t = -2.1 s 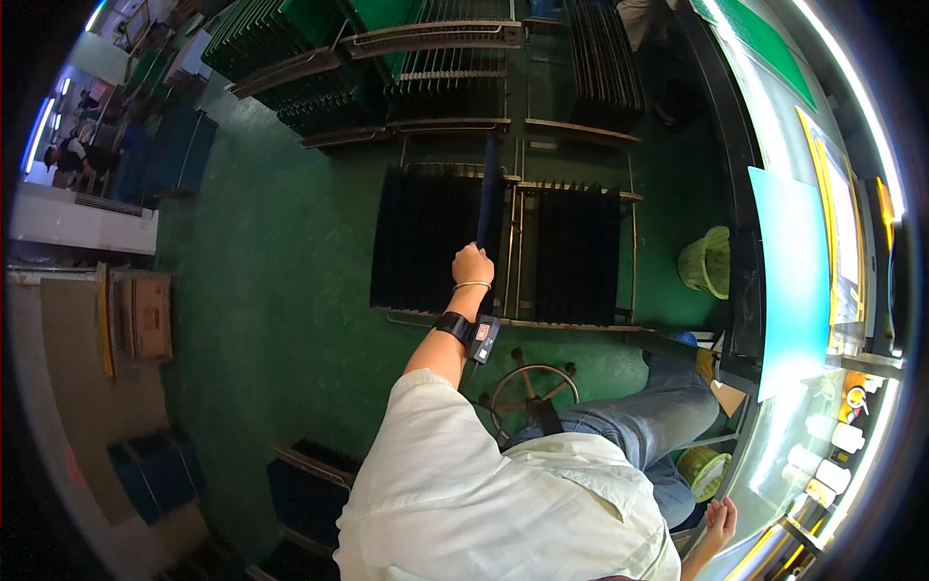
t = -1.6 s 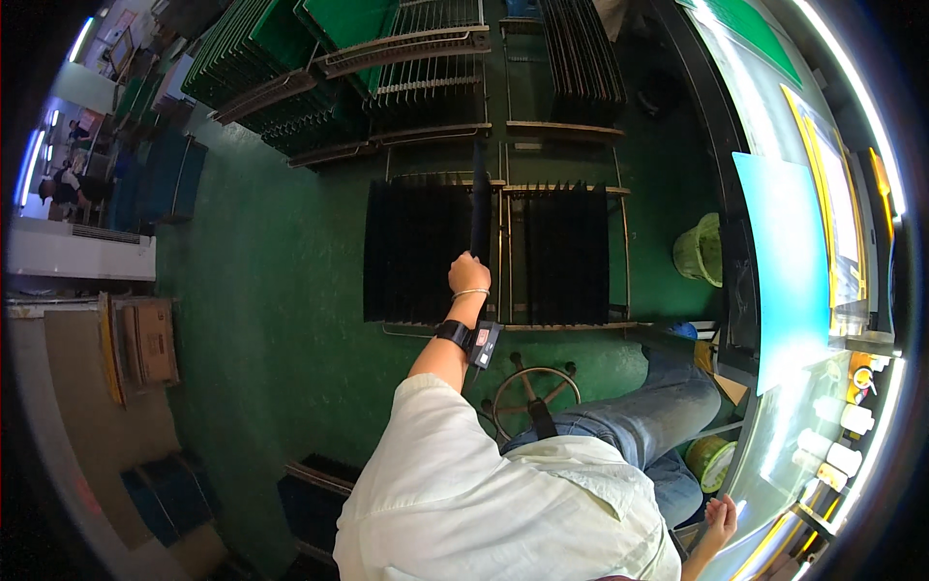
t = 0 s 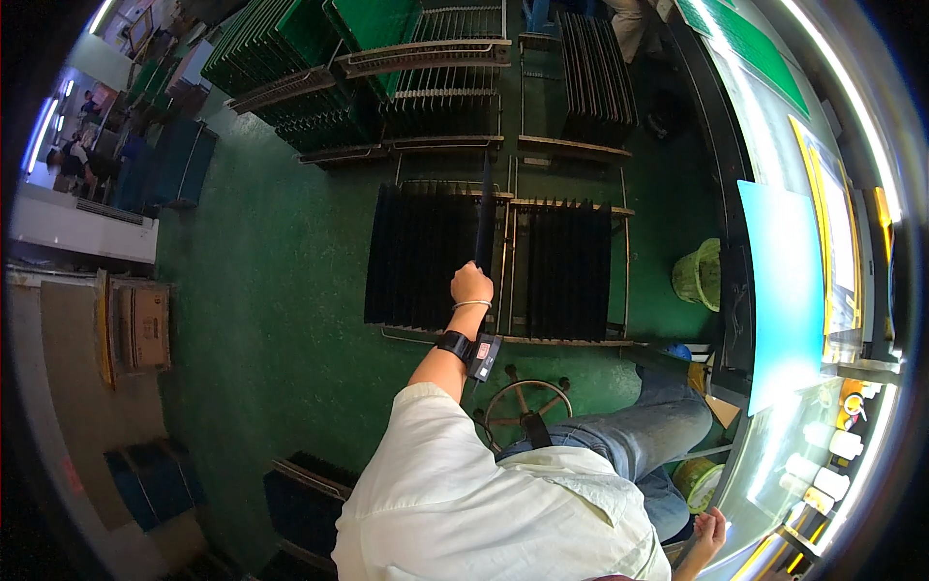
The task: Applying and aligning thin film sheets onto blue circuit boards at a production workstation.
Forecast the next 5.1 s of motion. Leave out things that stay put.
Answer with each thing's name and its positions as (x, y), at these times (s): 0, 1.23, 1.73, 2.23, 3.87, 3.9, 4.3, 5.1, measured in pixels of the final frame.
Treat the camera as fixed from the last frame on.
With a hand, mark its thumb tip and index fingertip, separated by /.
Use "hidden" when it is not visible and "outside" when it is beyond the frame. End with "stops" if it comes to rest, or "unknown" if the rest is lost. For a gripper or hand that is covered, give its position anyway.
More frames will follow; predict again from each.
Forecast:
blue circuit board: (785, 290) (785, 290) (785, 290) (785, 290) (751, 479) (750, 477) (745, 476) (746, 464)
left hand: (479, 268)/(475, 270) (504, 268)/(478, 253) (592, 256)/(571, 257) (719, 230)/(689, 255) (733, 482)/(726, 485) (734, 479)/(726, 482) (718, 485)/(703, 490) (687, 579)/(705, 580)
right hand: (715, 516)/(713, 510) outside/(736, 577) unknown

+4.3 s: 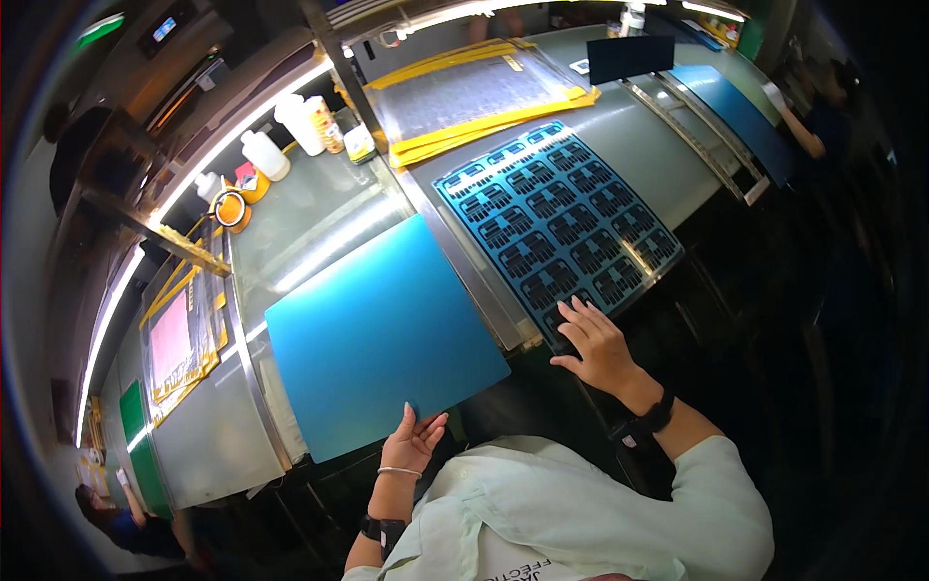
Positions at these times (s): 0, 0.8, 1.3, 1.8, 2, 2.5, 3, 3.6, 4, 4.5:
blue circuit board: (559, 228) (549, 219) (640, 123) (563, 238) (568, 218) stops
black-patterned film sheet: hidden hidden (634, 126) (556, 240) (555, 240) (559, 219) (591, 113) (538, 262) (476, 277) (370, 343)
left hand: (405, 407)/(423, 406) (525, 319)/(512, 282) (513, 283)/(472, 239) (537, 290)/(516, 248) (537, 288)/(517, 244) (507, 265)/(486, 244) unknown
right hand: (558, 359)/(566, 330) (563, 351)/(563, 317) (766, 190)/(762, 181) (648, 293)/(659, 288) (579, 372)/(581, 341) (625, 277)/(622, 280) (723, 142)/(710, 133) (678, 332)/(678, 325) (629, 338)/(629, 327) (515, 349)/(523, 352)

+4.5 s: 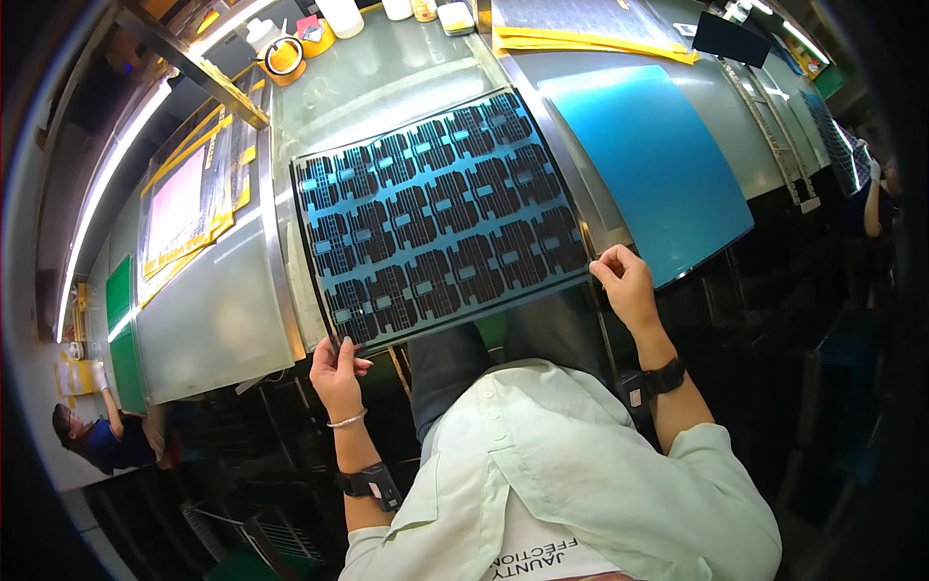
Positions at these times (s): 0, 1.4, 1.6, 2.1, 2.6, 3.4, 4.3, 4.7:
left hand: (347, 340)/(346, 336) (351, 342)/(348, 330) (354, 342)/(345, 330) (358, 343)/(345, 329) (344, 354)/(313, 335) (347, 344)/(342, 324) (325, 195)/(287, 191) (340, 358)/(317, 363)
right hand: (594, 264)/(601, 268) (595, 266)/(604, 269) (599, 267)/(606, 269) (600, 264)/(606, 264) (585, 272)/(584, 241) (495, 126)/(499, 104) (557, 263)/(560, 204) (611, 265)/(615, 257)

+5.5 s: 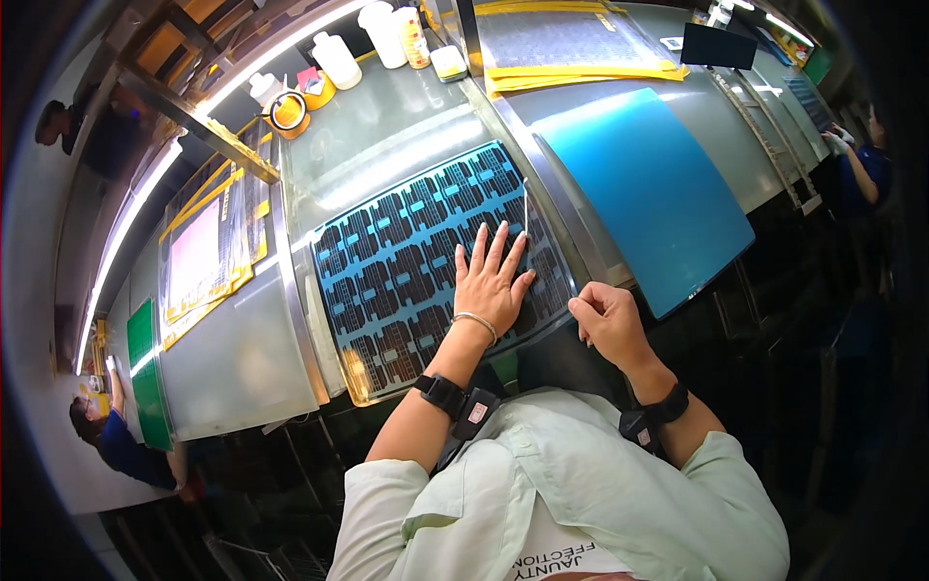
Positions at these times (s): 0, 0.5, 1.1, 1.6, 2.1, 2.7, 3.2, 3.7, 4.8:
blue circuit board: (434, 266) (434, 266) (434, 266) (413, 225) (442, 254) (435, 267) stops
blue circuit board: (649, 193) (649, 193) (649, 193) (649, 193) (640, 187) (632, 216) (630, 212) (638, 196) (650, 197)
black-patterned film sheet: hidden hidden hidden hidden hidden (630, 216) (636, 199) (748, 103) (432, 263)
left hand: (532, 275)/(522, 236) (565, 311)/(575, 276) (365, 403)/(342, 384) (348, 389)/(294, 362) (463, 347)/(431, 312) (525, 234)/(593, 231) (540, 241)/(601, 247) (593, 232)/(587, 237) (318, 285)/(323, 279)
right hand: (574, 304)/(582, 319) (580, 314)/(583, 326) (586, 307)/(555, 292) (548, 110)/(532, 122) (723, 243)/(711, 248) (660, 304)/(650, 278) (637, 310)/(635, 311) (817, 179)/(822, 178) (588, 304)/(591, 310)

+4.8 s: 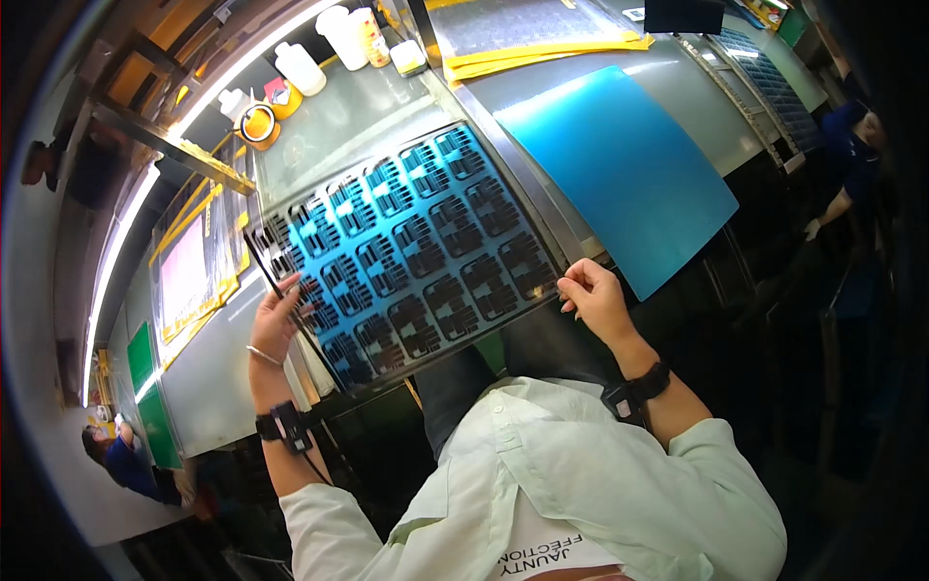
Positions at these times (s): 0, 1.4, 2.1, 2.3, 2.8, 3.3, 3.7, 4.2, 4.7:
blue circuit board: (421, 261) (421, 261) (421, 261) (421, 261) (421, 261) (421, 261) (413, 256) (410, 269) (460, 18)
black-patterned film sheet: (404, 256) (419, 261) (416, 260) (420, 261) (420, 261) (420, 261) (418, 252) (420, 266) (464, 22)
left hand: (295, 289)/(300, 282) (313, 238)/(292, 226) (308, 240)/(304, 225) (319, 238)/(303, 225) (326, 242)/(302, 228) (325, 241)/(291, 237) (358, 377)/(317, 369) (351, 380)/(359, 395) (308, 344)/(351, 320)
right hand: (563, 281)/(568, 287) (572, 295)/(580, 291) (568, 299)/(554, 266) (525, 238)/(508, 203) (472, 158)/(470, 129) (567, 328)/(565, 285) (566, 283)/(565, 294) (564, 276)/(547, 272) (685, 183)/(674, 143)

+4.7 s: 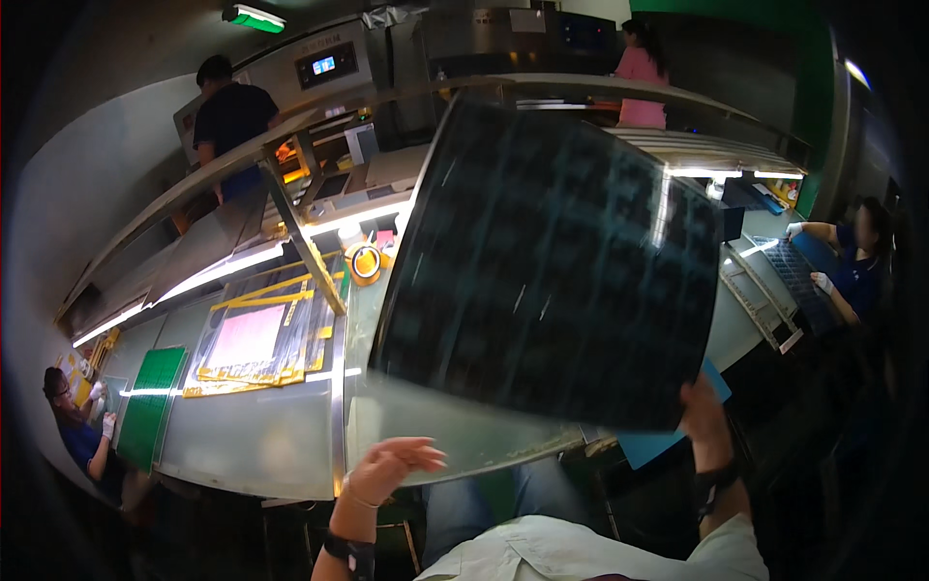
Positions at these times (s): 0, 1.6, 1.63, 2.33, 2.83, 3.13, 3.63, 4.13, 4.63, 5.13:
blue circuit board: (668, 424) (627, 363) (620, 361) (301, 577) (318, 557) (340, 553) (353, 550) (349, 543) (359, 556) (359, 556)
left hand: (392, 451)/(426, 446) (480, 514)/(478, 511) (475, 512)/(474, 508) outside (323, 560)/(323, 565) (345, 551)/(345, 562) (354, 546)/(354, 556) (350, 540)/(347, 548) (347, 524)/(342, 540) (412, 556)/(389, 560)
right hand: (672, 388)/(671, 359) (714, 406)/(706, 399) (709, 403)/(699, 395) (396, 489)/(377, 469) (505, 425)/(497, 403) stops

